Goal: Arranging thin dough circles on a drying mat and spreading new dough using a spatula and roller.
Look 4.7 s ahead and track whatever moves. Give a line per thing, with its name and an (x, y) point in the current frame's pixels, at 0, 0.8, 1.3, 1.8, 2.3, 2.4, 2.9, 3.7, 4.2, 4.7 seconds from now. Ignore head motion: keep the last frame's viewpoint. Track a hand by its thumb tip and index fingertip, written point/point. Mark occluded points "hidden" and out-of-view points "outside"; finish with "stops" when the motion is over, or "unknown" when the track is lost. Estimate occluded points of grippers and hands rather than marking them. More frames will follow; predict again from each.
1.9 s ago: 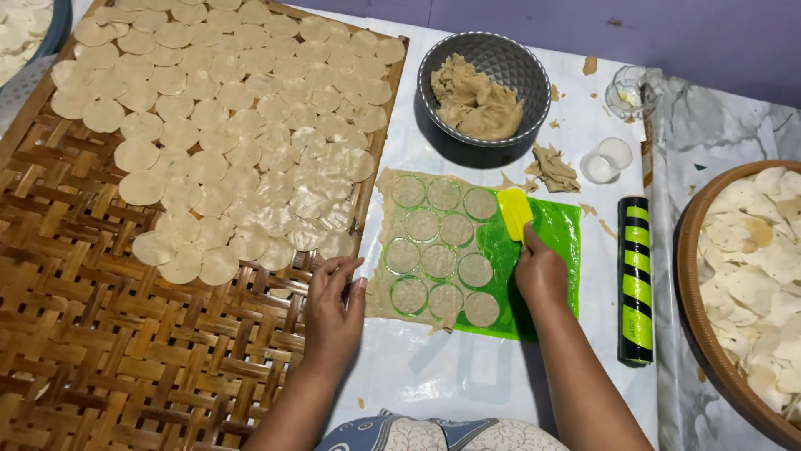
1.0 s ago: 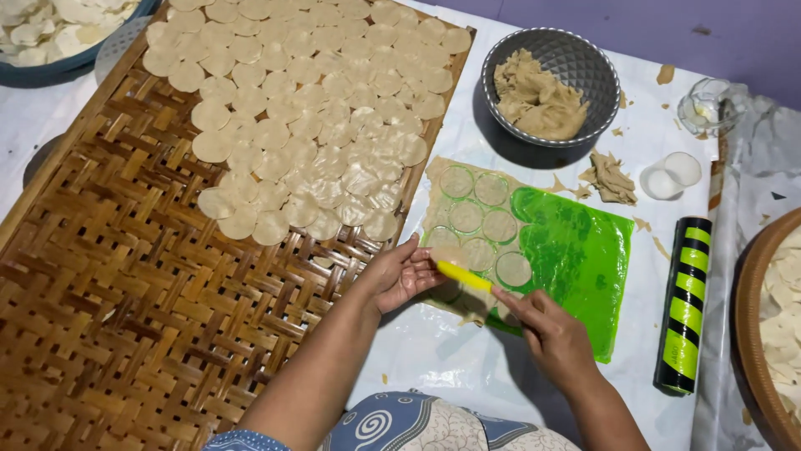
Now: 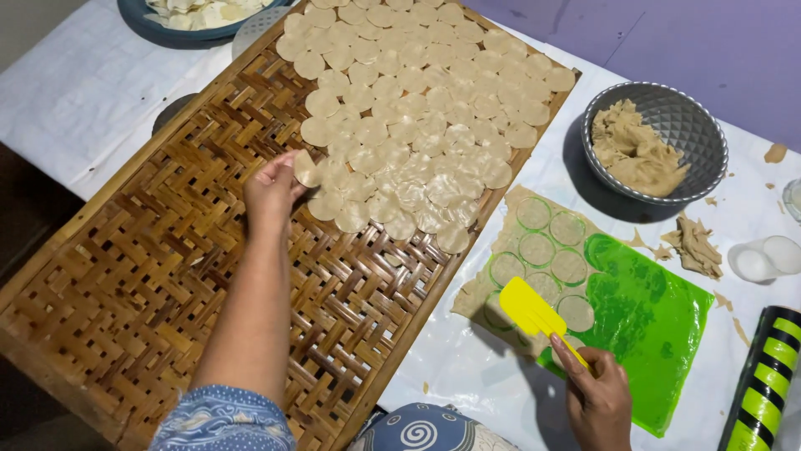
yellow spatula: (536, 313) (558, 294) (634, 337) (610, 341) (579, 333) (561, 333) (515, 347) (542, 323) (553, 322) (561, 323)
thin dough circle: (574, 313) (574, 313) (574, 313) (574, 313) (562, 306) (539, 307) (481, 311) (302, 137) (289, 132) (283, 137)
left hand: (288, 166)/(296, 156) (278, 147)/(271, 128) (426, 255)/(431, 232) (476, 319)/(490, 308) (493, 310)/(508, 311) (491, 295)/(513, 321) (476, 297)/(486, 297) (289, 126)/(296, 122) (281, 129)/(286, 116) (268, 133)/(247, 106)
right hand: (571, 377)/(553, 343) (585, 365)/(572, 327) (641, 386)/(644, 358) (613, 386)/(618, 355) (587, 383)/(589, 351) (576, 390)/(579, 355) (559, 403)/(541, 369) (572, 393)/(561, 359) (582, 396)/(572, 358) (586, 397)/(579, 358)

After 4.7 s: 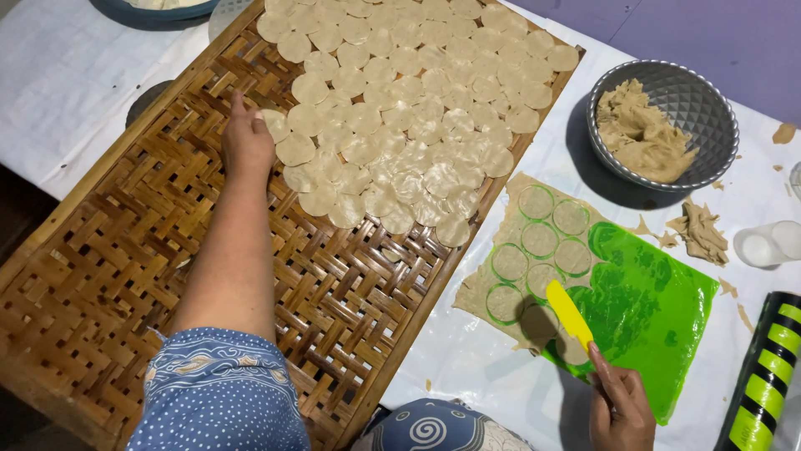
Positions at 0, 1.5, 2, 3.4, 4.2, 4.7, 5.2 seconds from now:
yellow spatula: (571, 317) (563, 367) (548, 394) (563, 328) (647, 319) (612, 314) (637, 301)
thin dough circle: (572, 347) (561, 359) (544, 366) (274, 77) (283, 97) stops
clump of dough scraps: hidden hidden hidden hidden hidden (592, 283) (620, 264)
left hand: (255, 122)/(231, 92) (520, 323)/(540, 350) (515, 350)/(522, 354) (261, 76)/(267, 72) (391, 193)/(388, 165) (486, 308)/(500, 288) (493, 328)/(508, 303)
right hand: (597, 392)/(591, 353) (590, 435)/(582, 391) (580, 450)/(567, 419) (578, 372)/(580, 369) (638, 375)/(654, 343) (628, 358)/(623, 330) (650, 345)/(649, 318)

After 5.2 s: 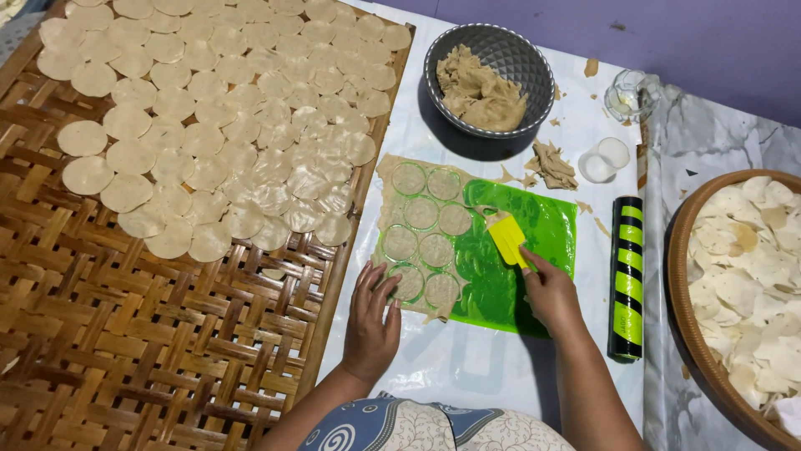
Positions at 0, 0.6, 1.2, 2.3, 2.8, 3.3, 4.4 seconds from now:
yellow spatula: (509, 241) (499, 200) (470, 169) (421, 158) (420, 205) (427, 198) (514, 279)
clump of dough scraps: (488, 214) (482, 171) (445, 156) (396, 153) (385, 203) (399, 204) (468, 275)
left hand: (396, 305)/(400, 277) (394, 302)/(396, 275) (394, 303)/(395, 275) (393, 298)/(394, 272) (390, 298)/(389, 272) (389, 297)/(386, 270) (334, 295)/(325, 263)
right hand: (527, 274)/(522, 252) (515, 226)/(509, 206) (500, 188)/(485, 173) (447, 168)/(430, 160) (453, 212)/(430, 204) (467, 209)/(440, 198) (552, 302)/(527, 278)

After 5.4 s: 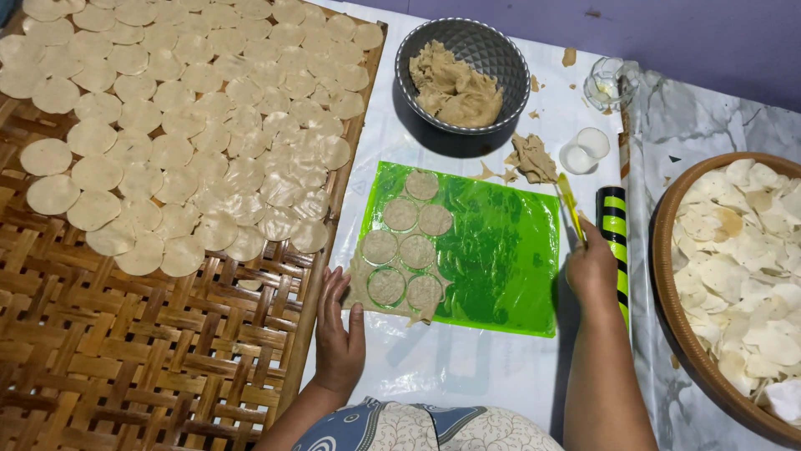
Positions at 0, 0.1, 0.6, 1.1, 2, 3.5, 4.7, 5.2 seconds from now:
yellow spatula: (571, 208) (548, 210) (465, 224) (458, 233) (412, 286) (474, 253) (449, 194) (418, 208)
thin dough circle: (434, 219) (434, 219) (434, 219) (433, 223) (358, 259) (60, 115) (30, 116) (30, 116)
thin dough circle: (421, 184) (421, 184) (421, 184) (421, 184) (421, 184) (421, 184) (421, 184) (388, 199)
left hand: (357, 306)/(349, 277) (358, 306)/(349, 278) (357, 308)/(348, 279) (360, 276)/(377, 260) (343, 254)/(343, 239) (27, 125)/(9, 93) (332, 274)/(315, 241) (329, 244)/(363, 246)
right hand: (582, 250)/(581, 222) (562, 255)/(557, 233) (479, 260)/(477, 236) (472, 267)/(467, 240) (456, 323)/(431, 302) (496, 290)/(492, 278) (461, 227)/(458, 203) (443, 242)/(434, 215)

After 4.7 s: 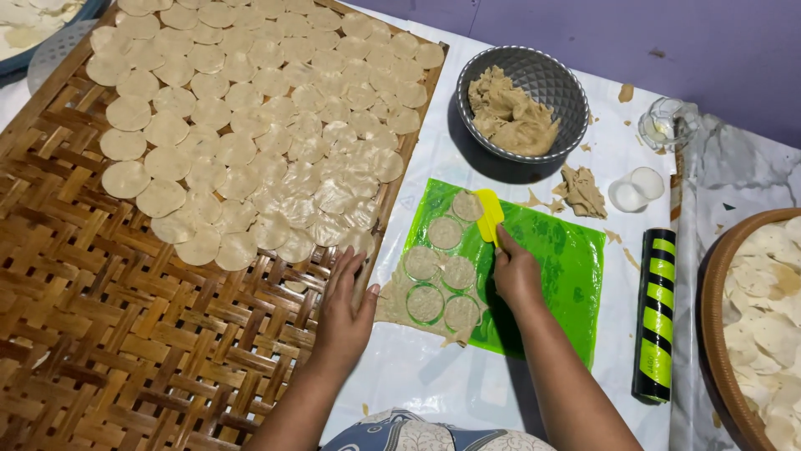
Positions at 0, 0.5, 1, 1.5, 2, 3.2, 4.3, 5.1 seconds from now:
yellow spatula: (491, 218) (464, 232) (427, 316) (434, 293) (442, 286) (484, 219) (512, 245) (477, 227)
thin dough circle: (467, 207) (443, 220) (390, 301) (153, 244) (130, 205) (119, 214) stops
left hand: (378, 290)/(364, 256) (373, 257)/(404, 262) (388, 292)/(400, 283) (134, 256)/(124, 236) (111, 217)/(92, 188) (381, 307)/(381, 276) (389, 320)/(388, 284) (388, 318)/(385, 284)
right hand: (500, 252)/(499, 227) (486, 268)/(479, 239) (486, 334)/(450, 316) (486, 328)/(463, 306) (494, 327)/(471, 303) (506, 268)/(496, 233) (525, 281)/(525, 260) (494, 262)/(491, 242)

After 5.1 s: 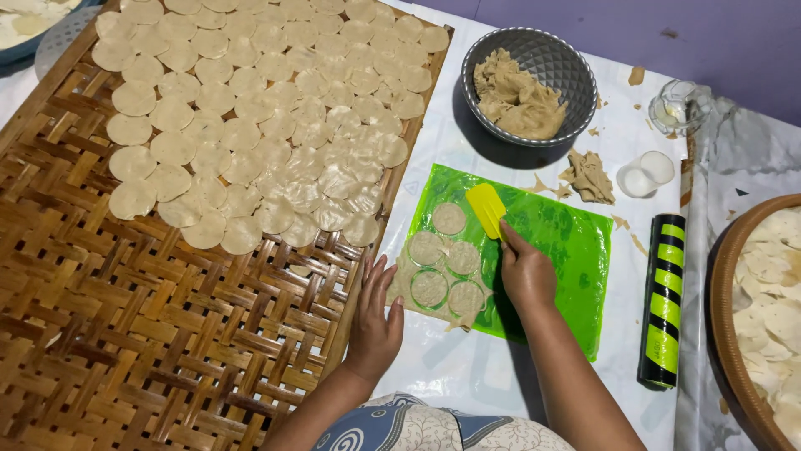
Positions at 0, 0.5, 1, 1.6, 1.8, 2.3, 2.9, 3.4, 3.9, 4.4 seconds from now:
yellow spatula: (488, 212) (462, 226) (417, 292) (462, 260) (464, 255) (488, 246) (534, 284) (504, 294) (510, 346) (479, 345)
thin dough circle: (449, 218) (437, 217) (390, 264) (100, 188) (122, 183) (97, 186) (108, 188) stops
small strip of dough trimming: hidden hidden hidden hidden hidden hidden (474, 318) (482, 281) (478, 328) (453, 333)
left hand: (398, 301)/(395, 267) (379, 257)/(405, 258) (372, 262)/(382, 255) (87, 186)/(84, 171) (99, 183)/(108, 172) (66, 190)/(66, 170) (332, 255)/(323, 225) (419, 320)/(418, 293) (417, 316)/(416, 290) (410, 315)/(412, 289)
right hand: (505, 247)/(502, 228) (485, 263)/(479, 237) (474, 315)/(444, 296) (510, 304)/(490, 282) (511, 302)/(492, 279) (531, 300)/(514, 270) (553, 327)/(553, 303) (531, 326)/(524, 309) (548, 376)/(535, 357) (514, 371)/(500, 352)

